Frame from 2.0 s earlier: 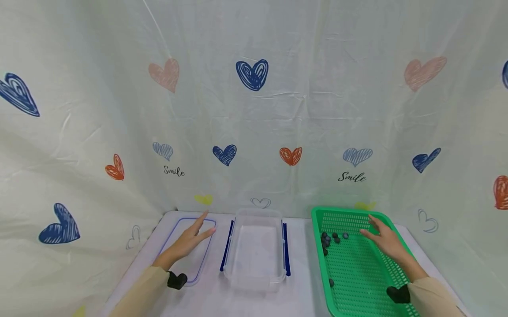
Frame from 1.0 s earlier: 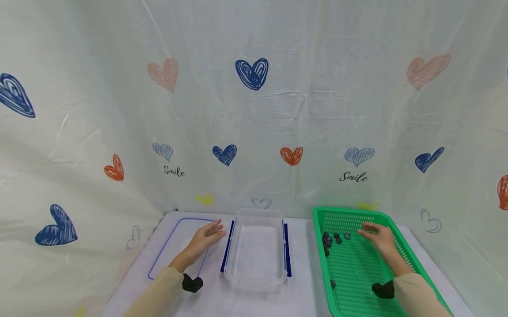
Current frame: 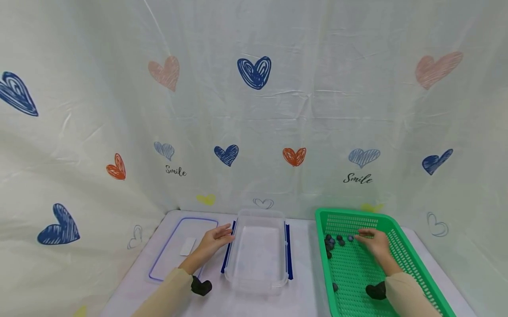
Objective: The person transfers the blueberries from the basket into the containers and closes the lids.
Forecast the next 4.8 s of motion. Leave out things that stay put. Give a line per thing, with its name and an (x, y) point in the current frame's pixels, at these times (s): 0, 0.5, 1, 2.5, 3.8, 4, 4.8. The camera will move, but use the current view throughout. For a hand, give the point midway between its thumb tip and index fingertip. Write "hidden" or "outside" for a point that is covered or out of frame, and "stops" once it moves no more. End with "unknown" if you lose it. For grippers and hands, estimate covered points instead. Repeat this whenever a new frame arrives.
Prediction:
blueberry: (350, 238) (350, 238) (351, 237) (352, 227) (331, 216) (325, 214) (306, 209)
right hand: (359, 237) (357, 239) (354, 240) (353, 230) (329, 218) (324, 216) (305, 210)

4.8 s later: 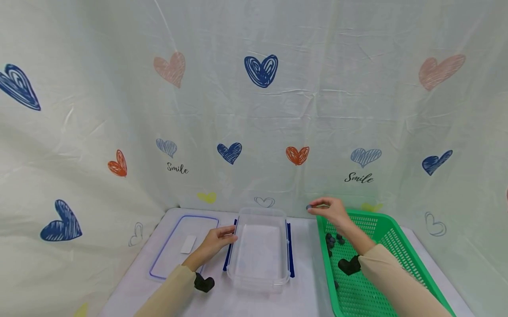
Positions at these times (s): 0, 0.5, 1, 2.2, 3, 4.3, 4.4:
blueberry: (308, 208) (294, 208) (282, 213) (269, 229) (252, 243) stops
right hand: (307, 209) (293, 210) (280, 216) (268, 233) (275, 224) (312, 212) (317, 214)

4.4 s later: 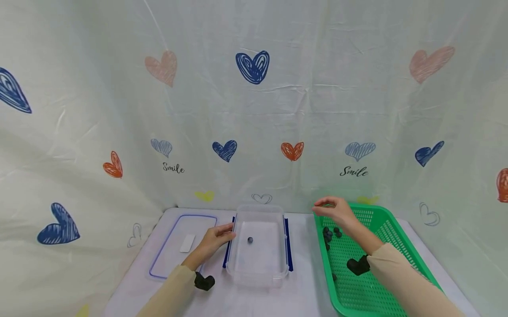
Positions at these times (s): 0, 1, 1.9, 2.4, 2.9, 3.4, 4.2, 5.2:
blueberry: (334, 276) (334, 276) (334, 276) (334, 276) (334, 276) (335, 273) (335, 248) (315, 221)
right hand: (313, 209) (331, 237) (332, 264) (333, 275) (334, 281) (336, 275) (335, 252) (315, 225)

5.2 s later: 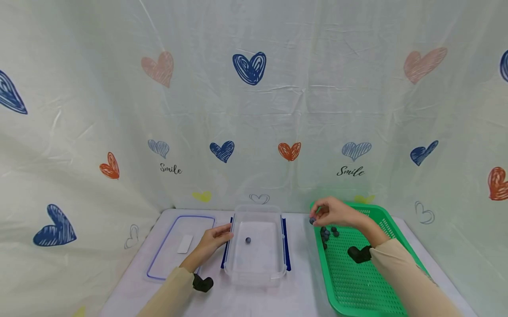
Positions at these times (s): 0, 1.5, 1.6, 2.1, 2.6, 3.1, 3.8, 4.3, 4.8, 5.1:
blueberry: (312, 220) (278, 211) (274, 212) (263, 217) (261, 217) (260, 218) (258, 223) stops
right hand: (312, 225) (277, 216) (274, 216) (261, 220) (261, 221) (259, 222) (259, 223) (264, 218) (278, 212) (290, 209)

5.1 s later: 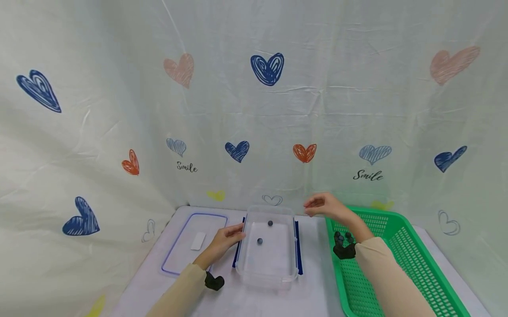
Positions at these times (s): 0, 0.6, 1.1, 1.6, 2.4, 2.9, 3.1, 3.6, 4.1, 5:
right hand: (303, 212) (331, 207) (344, 215) (350, 220) (351, 228) (352, 235) (353, 237) (353, 240) (352, 242) (353, 237)

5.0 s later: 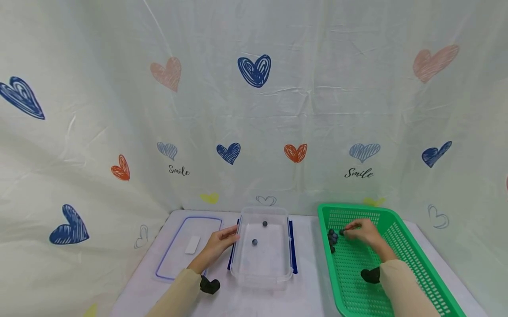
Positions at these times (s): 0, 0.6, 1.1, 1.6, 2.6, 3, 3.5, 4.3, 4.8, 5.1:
blueberry: (344, 231) (339, 221) (331, 213) (318, 209) (293, 205) (286, 206) (281, 212) (275, 225) (258, 243) (258, 243)
right hand: (345, 234) (339, 225) (330, 216) (318, 211) (293, 207) (286, 209) (280, 214) (277, 220) (279, 219) (283, 218)

